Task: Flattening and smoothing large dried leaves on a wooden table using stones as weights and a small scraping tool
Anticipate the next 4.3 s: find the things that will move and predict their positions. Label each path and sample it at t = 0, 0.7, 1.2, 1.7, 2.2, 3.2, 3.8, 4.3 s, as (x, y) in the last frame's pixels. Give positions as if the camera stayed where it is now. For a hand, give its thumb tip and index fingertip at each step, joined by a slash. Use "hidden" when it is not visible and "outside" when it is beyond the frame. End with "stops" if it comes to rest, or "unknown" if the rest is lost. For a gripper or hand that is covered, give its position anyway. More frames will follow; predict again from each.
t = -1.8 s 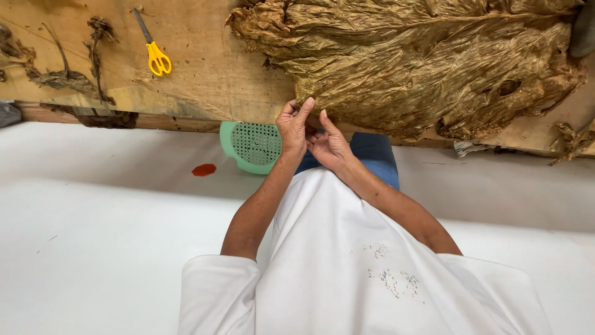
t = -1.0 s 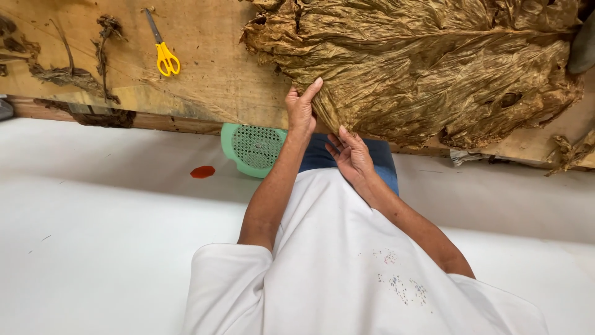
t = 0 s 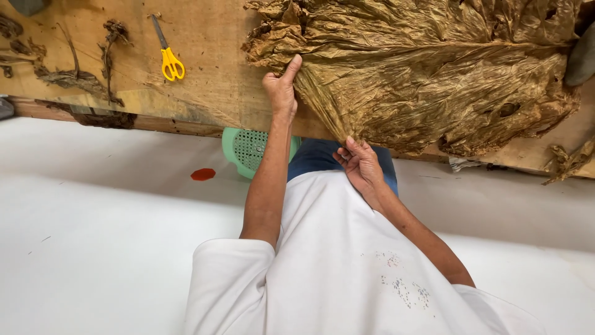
large wrinkled golden-brown leaf: (428, 54) (427, 48) (443, 47) (449, 56) (459, 49) (465, 61) (465, 50) (455, 53)
dark gray stone: hidden hidden hidden hidden hidden hidden (237, 64) (317, 44)
left hand: (299, 60)/(278, 80) (261, 33)/(258, 33) (238, 20)/(242, 29) (227, 31)/(234, 41) (225, 14)/(225, 18) (342, 68)/(335, 24) (269, 72)/(227, 44) (321, 66)/(319, 22)
right hand: (348, 139)/(352, 144) (314, 31)/(324, 21) (278, 6)/outside (285, 9)/outside (304, 19)/outside (416, 18)/(397, 8) (261, 73)/(284, 21) (343, 140)/(350, 123)

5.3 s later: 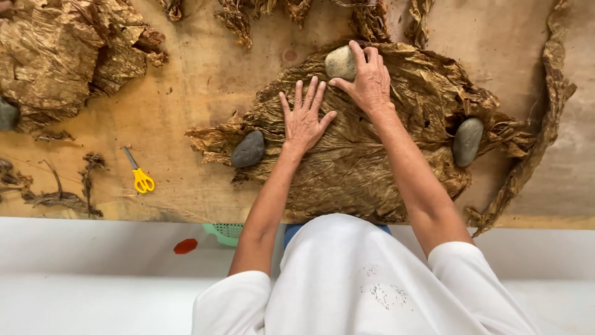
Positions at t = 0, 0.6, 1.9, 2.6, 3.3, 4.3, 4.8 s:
large wrinkled golden-brown leaf: (358, 144) (363, 136) (368, 132) (381, 131) (377, 131) (364, 138) (364, 138)
pale round stone: (341, 63) (343, 64) (336, 70) (329, 58) (323, 61) stops
left hand: (337, 113)/(324, 82) (322, 59)/(314, 52) (354, 81)/(335, 42) (344, 63)/(324, 39) (311, 90)/(296, 58) (308, 91)/(297, 59) (306, 94)/(294, 61)
right hand: (330, 82)/(350, 42) (371, 25)/(378, 29) (408, 5)/(417, 11) (422, 13)/(449, 19) (462, 13)/(467, 16) outside outside

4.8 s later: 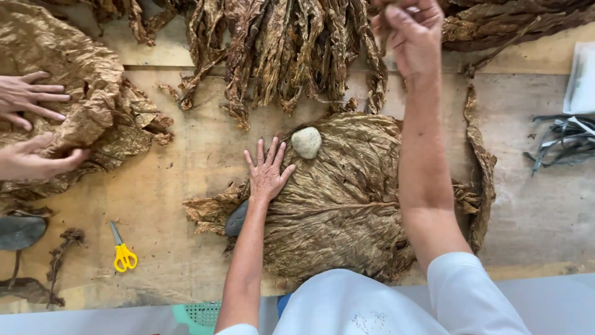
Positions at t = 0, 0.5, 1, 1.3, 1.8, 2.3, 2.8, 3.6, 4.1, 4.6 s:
smoother orange-brown leaf: (386, 19) (372, 93) (353, 201) (337, 209) (315, 226) (312, 231) (311, 248) (322, 251) (330, 237) (384, 203)
left hand: (294, 167)/(284, 141) (286, 165)/(271, 130) (320, 231)/(312, 207) (332, 252)/(329, 241) (284, 230)/(287, 230) (276, 217)/(274, 221) (272, 239)/(274, 240) (279, 244)/(280, 250) (313, 214)/(303, 209) (402, 153)/(396, 150)

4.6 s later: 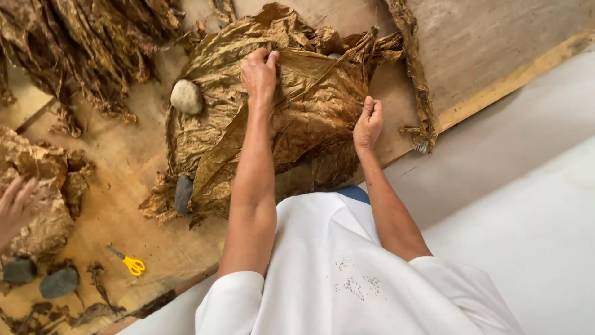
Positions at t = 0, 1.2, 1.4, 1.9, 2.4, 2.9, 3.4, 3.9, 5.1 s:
smoother orange-brown leaf: (288, 116) (273, 124) (269, 123) (270, 123) (280, 123) (282, 121) (280, 114) (283, 116) (279, 131)
gray oblong stone: hidden (354, 81) (363, 84) (350, 69) (346, 72) stops
left hand: (274, 53)/(270, 54) (335, 117)/(306, 58) (333, 119)/(308, 57) (334, 120)/(318, 62) (264, 79)/(253, 73) (277, 74)/(264, 69) (264, 55)/(255, 52) (245, 117)/(236, 120) (212, 133)/(204, 140)
right hand: (369, 98)/(365, 110) (345, 87)/(358, 70) (361, 86)/(365, 78) (335, 85)/(366, 69) (328, 136)/(331, 143) (332, 139)/(332, 141) (350, 146)/(353, 151) (324, 150)/(329, 150) (305, 170)/(320, 178)

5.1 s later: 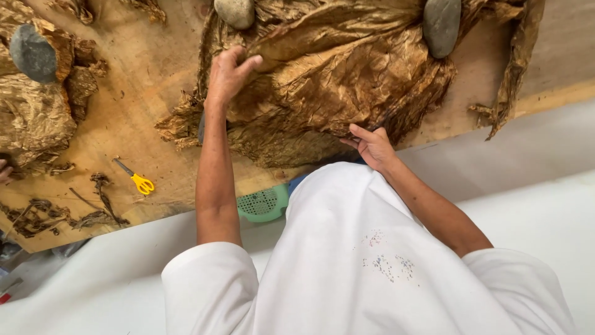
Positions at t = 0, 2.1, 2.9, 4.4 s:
smoother orange-brown leaf: (339, 74) (286, 99) (284, 114) (291, 104)
left hand: (258, 58)/(247, 64) (200, 126)/(209, 101) (193, 153)/(200, 147) (189, 154)/(190, 145)
right hand: (353, 127)/(369, 141) (202, 98)/(218, 90) (200, 113)/(204, 100) (230, 86)/(233, 75)

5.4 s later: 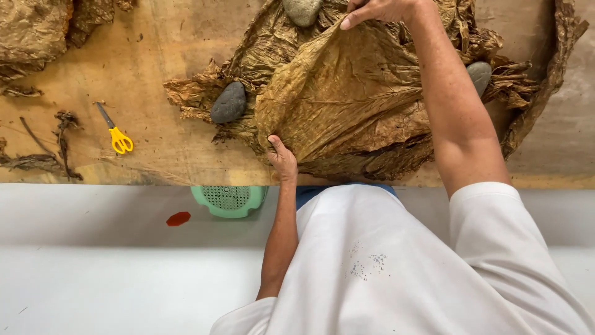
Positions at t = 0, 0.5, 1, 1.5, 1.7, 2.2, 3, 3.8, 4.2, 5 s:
smoother orange-brown leaf: (353, 98) (352, 104) (355, 92) (353, 88) (351, 93) (347, 94) (349, 83) (349, 83) (349, 83) (349, 89)
pale round stone: (301, 8) (301, 8) (301, 8) (301, 8) (301, 8) (301, 8) (301, 8) outside (346, 22) (339, 50)
left hand: (272, 137)/(280, 156) (272, 134)/(279, 155) (269, 135)/(279, 151) (266, 129)/(276, 144) (270, 130)/(278, 136) (264, 129)/(255, 120) (325, 70)/(318, 38) (333, 6)/outside (355, 46)/(359, 10) (350, 157)/(355, 158)
right hand: (340, 30)/(351, 23) (369, 39)/(371, 31) (389, 28)/(396, 26) (391, 17)/(399, 13) (396, 12)/(383, 13) (341, 89)/(357, 32) (341, 86)/(352, 28) (344, 86)/(354, 28) (354, 75)/(376, 29) (392, 136)/(391, 145)

